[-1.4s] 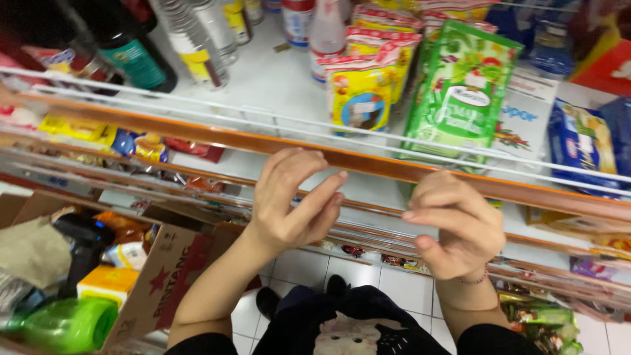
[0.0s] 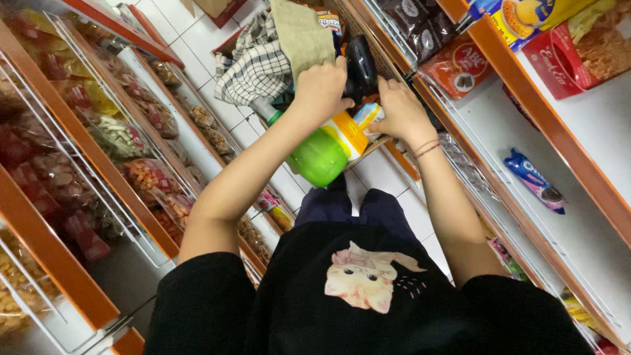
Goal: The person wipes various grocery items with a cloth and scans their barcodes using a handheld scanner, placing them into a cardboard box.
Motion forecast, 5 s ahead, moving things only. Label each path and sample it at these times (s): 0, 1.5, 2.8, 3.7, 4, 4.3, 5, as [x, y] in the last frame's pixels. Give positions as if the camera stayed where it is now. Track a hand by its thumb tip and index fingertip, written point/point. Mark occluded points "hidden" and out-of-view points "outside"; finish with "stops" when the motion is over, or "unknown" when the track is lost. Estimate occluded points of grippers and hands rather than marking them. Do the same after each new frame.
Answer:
black handheld barcode scanner: [360, 67] [328, 48] [492, 114] outside outside outside outside
blue Kraft cheddar packet: hidden hidden [458, 171] outside outside outside outside
left hand: [349, 105]/[337, 72] [324, 75]/[314, 64] [455, 164]/[452, 123] [558, 326]/[573, 303] outside/[621, 349] outside outside
right hand: [371, 132]/[381, 77] [344, 84]/[357, 79] [485, 147]/[456, 131] outside outside outside outside

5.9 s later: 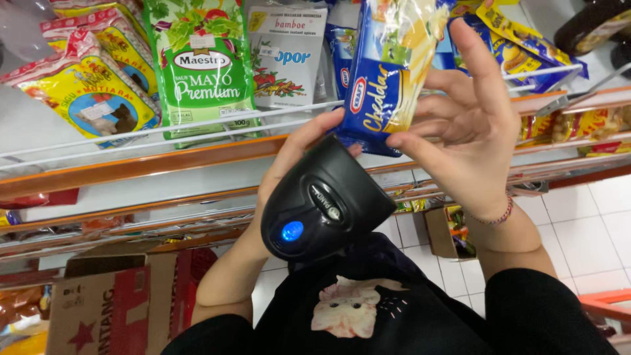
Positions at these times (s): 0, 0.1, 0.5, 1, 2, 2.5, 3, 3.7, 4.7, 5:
black handheld barcode scanner: [323, 202] [329, 187] [333, 134] [342, 124] [341, 133] [232, 222] outside outside outside outside
blue Kraft cheddar packet: [392, 74] [393, 64] [362, 58] [369, 49] [363, 59] [338, 94] stops
left hand: [342, 184]/[332, 118] [348, 172]/[334, 100] [354, 182]/[339, 97] [362, 167]/[340, 70] [346, 179]/[344, 108] [266, 237]/[230, 205] outside outside outside outside
right hand: [396, 137]/[461, 35] [391, 113]/[417, 49] [391, 93]/[378, 53] [396, 96]/[389, 71] [394, 126]/[394, 102] [313, 234]/[305, 225] [101, 339]/[91, 343] outside outside outside

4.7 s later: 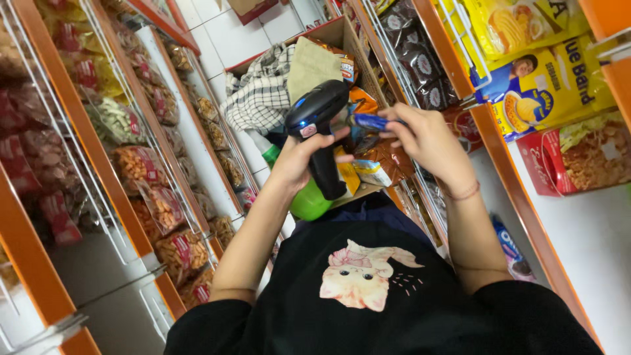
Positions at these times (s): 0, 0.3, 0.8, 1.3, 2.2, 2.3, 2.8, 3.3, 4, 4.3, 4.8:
black handheld barcode scanner: [317, 118] [320, 116] [351, 129] [377, 160] [378, 149] [380, 154] [438, 228] outside outside outside outside
blue Kraft cheddar packet: [373, 122] [365, 129] [412, 118] [448, 120] [419, 182] [413, 187] [466, 264] outside outside outside outside
left hand: [329, 140]/[332, 111] [326, 146]/[341, 99] [361, 162]/[351, 117] [377, 188]/[380, 157] [374, 188]/[391, 160] [377, 191]/[392, 162] [417, 268]/[443, 243] outside outside outside outside
right hand: [389, 125]/[384, 120] [392, 147]/[393, 141] [418, 133]/[414, 118] [458, 139]/[464, 121] [402, 202]/[405, 193] [417, 212]/[412, 206] [453, 284]/[484, 263] outside outside outside outside

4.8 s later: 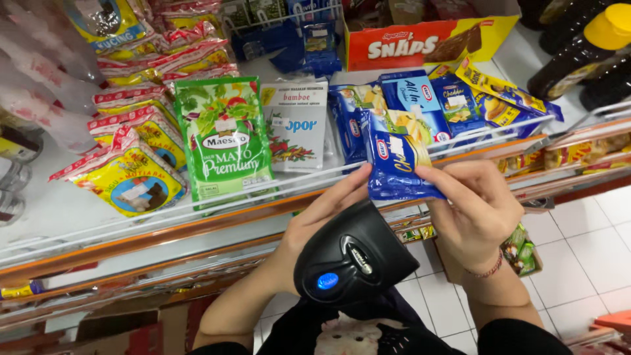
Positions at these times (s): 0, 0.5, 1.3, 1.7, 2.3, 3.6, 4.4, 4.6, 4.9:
black handheld barcode scanner: [353, 254] [388, 208] [405, 189] [316, 232] outside outside outside stops
blue Kraft cheddar packet: [399, 155] [377, 117] [369, 111] [361, 112] hidden hidden hidden hidden hidden
left hand: [361, 253]/[368, 211] [380, 228]/[374, 186] [380, 233]/[366, 175] [342, 252]/[329, 221] [198, 354]/[180, 351] outside outside outside outside
right hand: [427, 181]/[426, 161] [408, 143]/[409, 134] [395, 154]/[397, 136] [401, 175]/[401, 163] [213, 322]/[206, 324] outside outside outside outside

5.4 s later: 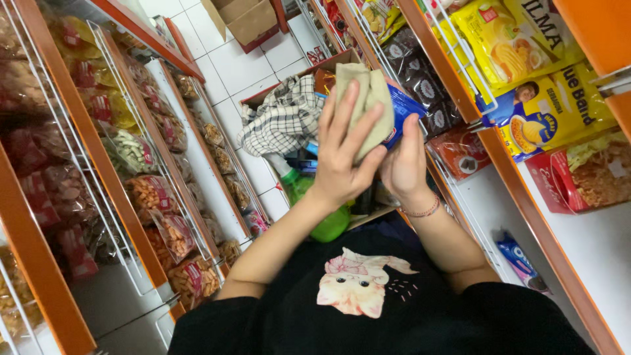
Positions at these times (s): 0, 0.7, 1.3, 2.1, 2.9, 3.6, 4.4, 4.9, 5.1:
blue Kraft cheddar packet: [402, 110] [421, 107] [435, 104] [392, 162] [484, 52] [414, 102] [396, 82] [382, 120] [384, 113]
beige cloth: [363, 106] [398, 97] [341, 122] [391, 92] [377, 139] [311, 120] stops
black and white checkered cloth: [281, 118] [281, 118] [281, 118] [281, 118] [281, 118] [326, 92] [366, 153] [342, 179] [354, 160]
left hand: [380, 148]/[373, 111] [396, 136]/[393, 92] [351, 143]/[351, 114] [397, 137]/[394, 87] [383, 153]/[373, 108] [317, 114]/[313, 88] [372, 187]/[382, 148] [348, 186]/[346, 153] [367, 186]/[358, 146]
right hand: [418, 108]/[388, 81] [408, 110]/[382, 88] [489, 76]/[453, 73] [409, 111]/[382, 88] [520, 56]/[474, 33] [443, 90]/[400, 83] [406, 108]/[361, 102] [397, 128]/[381, 91] [394, 131]/[364, 97]

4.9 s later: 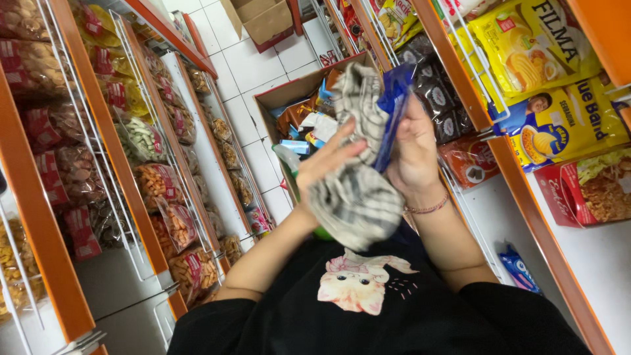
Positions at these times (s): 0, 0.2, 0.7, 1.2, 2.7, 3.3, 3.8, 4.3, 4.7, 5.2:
black handheld barcode scanner: [397, 153] [397, 153] [397, 153] [397, 153] [373, 141] [379, 126] [419, 153] [383, 122] [372, 119] hidden
blue Kraft cheddar packet: [394, 110] [398, 102] [427, 99] [453, 96] [424, 98] [419, 90] [402, 94] [415, 90] [409, 122] [431, 138]
black and white checkered cloth: [355, 163] [368, 139] [378, 132] [336, 91] [321, 134] stops
left hand: [358, 173]/[358, 140] [379, 171]/[373, 130] [377, 163]/[395, 138] [349, 118]/[342, 80] [395, 164]/[361, 163] [374, 169]/[366, 149] [409, 190]/[395, 158] [372, 163]/[352, 131] [371, 163]/[347, 125] [423, 151]/[428, 124]
right hand: [410, 117]/[394, 83] [407, 118]/[378, 88] [409, 116]/[373, 104] [486, 89]/[443, 72] [422, 115]/[439, 69] [425, 115]/[448, 71] [410, 124]/[423, 87] [415, 117]/[433, 85] [425, 144]/[423, 121] [448, 177]/[455, 163]

